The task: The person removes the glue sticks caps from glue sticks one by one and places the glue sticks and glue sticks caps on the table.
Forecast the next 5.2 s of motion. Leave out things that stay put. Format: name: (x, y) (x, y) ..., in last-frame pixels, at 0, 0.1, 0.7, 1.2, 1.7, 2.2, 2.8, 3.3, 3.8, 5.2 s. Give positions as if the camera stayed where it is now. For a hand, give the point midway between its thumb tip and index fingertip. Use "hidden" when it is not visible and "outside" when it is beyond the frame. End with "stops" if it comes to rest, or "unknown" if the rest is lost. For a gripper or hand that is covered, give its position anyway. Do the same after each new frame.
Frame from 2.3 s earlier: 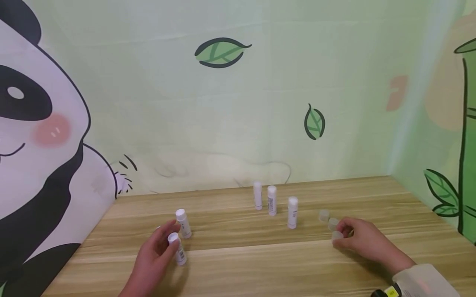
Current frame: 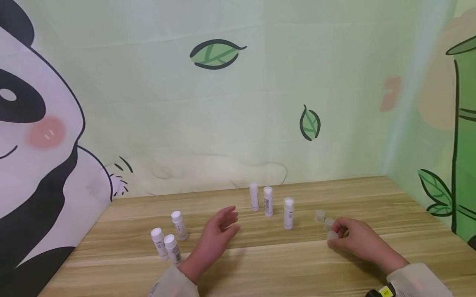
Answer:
white glue stick: (254, 199) (254, 199) (254, 199) (254, 199) (254, 199) (255, 196) (255, 197) (255, 197) (253, 197) (262, 237)
translucent glue stick cap: (254, 186) (254, 186) (254, 186) (254, 186) (254, 186) (254, 186) (255, 186) (254, 185) (252, 185) (260, 222)
left hand: (236, 209) (237, 209) (240, 204) (247, 200) (250, 197) (251, 194) (251, 190) (252, 189) (251, 190) (259, 224)
right hand: (320, 232) (319, 232) (319, 231) (318, 231) (318, 230) (319, 231) (319, 230) (319, 230) (319, 231) (278, 237)

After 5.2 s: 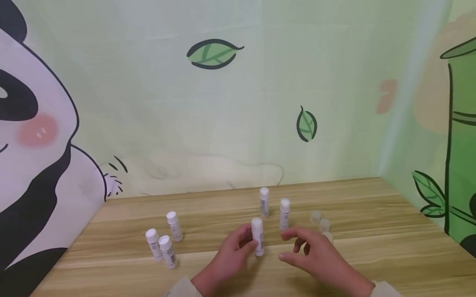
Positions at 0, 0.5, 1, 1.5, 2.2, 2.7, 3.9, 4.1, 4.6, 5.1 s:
white glue stick: (258, 238) (267, 266) (273, 276) (272, 276) (272, 277) (272, 278) (212, 268) (200, 269) (176, 267) (170, 266)
translucent glue stick cap: (257, 224) (266, 250) (271, 258) (272, 258) (272, 258) (276, 252) (319, 246) (324, 248) (331, 250) (334, 251)
left hand: (256, 225) (265, 251) (269, 259) (270, 259) (269, 261) (269, 261) (213, 254) (202, 254) (181, 254) (174, 253)
right hand: (274, 238) (262, 247) (263, 250) (262, 251) (263, 249) (266, 244) (304, 238) (310, 240) (318, 242) (320, 244)

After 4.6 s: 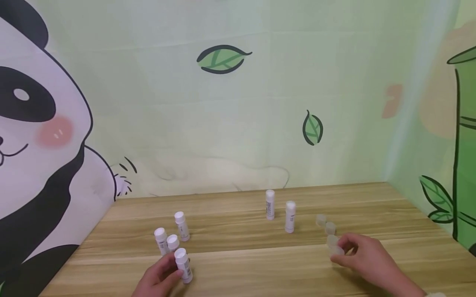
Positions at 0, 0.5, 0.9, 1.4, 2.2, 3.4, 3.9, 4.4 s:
left hand: (188, 253) (181, 252) (181, 253) (181, 250) (179, 236) (216, 249) (241, 238) (252, 222)

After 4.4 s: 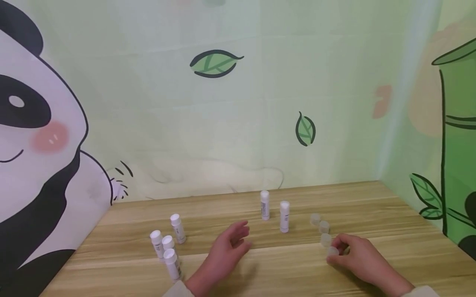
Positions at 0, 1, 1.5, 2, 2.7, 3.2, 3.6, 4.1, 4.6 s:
white glue stick: (285, 218) (285, 218) (285, 218) (285, 218) (286, 219) (287, 220) (286, 220) (283, 224) (279, 230)
translucent glue stick cap: (285, 205) (285, 205) (285, 205) (285, 205) (286, 207) (286, 207) (285, 207) (283, 210) (279, 216)
left hand: (247, 223) (262, 210) (269, 209) (273, 210) (281, 212) (280, 211) (280, 211) (278, 214) (274, 220)
right hand: (319, 245) (319, 245) (319, 245) (319, 245) (319, 245) (319, 245) (319, 245) (318, 244) (315, 234)

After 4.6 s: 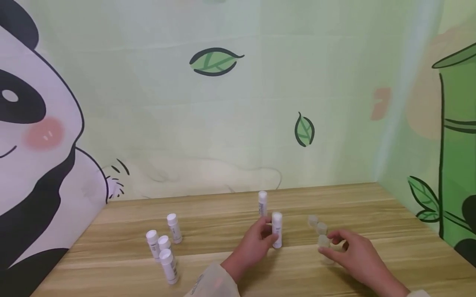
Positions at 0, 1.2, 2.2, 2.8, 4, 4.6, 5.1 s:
white glue stick: (277, 231) (263, 264) (253, 270) (253, 270) (253, 271) (250, 267) (231, 261)
translucent glue stick cap: (277, 217) (262, 247) (251, 254) (251, 253) (254, 247) (262, 242) (269, 244)
left hand: (272, 221) (260, 251) (252, 256) (251, 254) (251, 254) (247, 253) (228, 249)
right hand: (313, 235) (272, 256) (243, 248) (243, 247) (245, 241) (253, 235) (259, 238)

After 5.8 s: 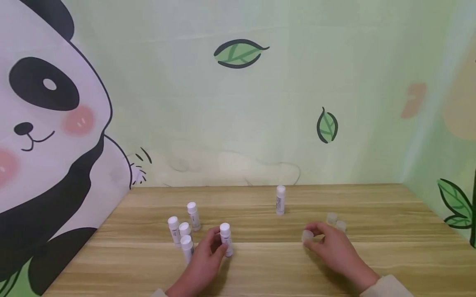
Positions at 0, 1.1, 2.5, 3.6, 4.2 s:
white glue stick: (226, 240) (208, 234) stops
translucent glue stick cap: (307, 236) (319, 240) (318, 241) (318, 241) hidden
left hand: (226, 229) (208, 223) (211, 212) (261, 215) (271, 199)
right hand: (297, 228) (307, 234) stops

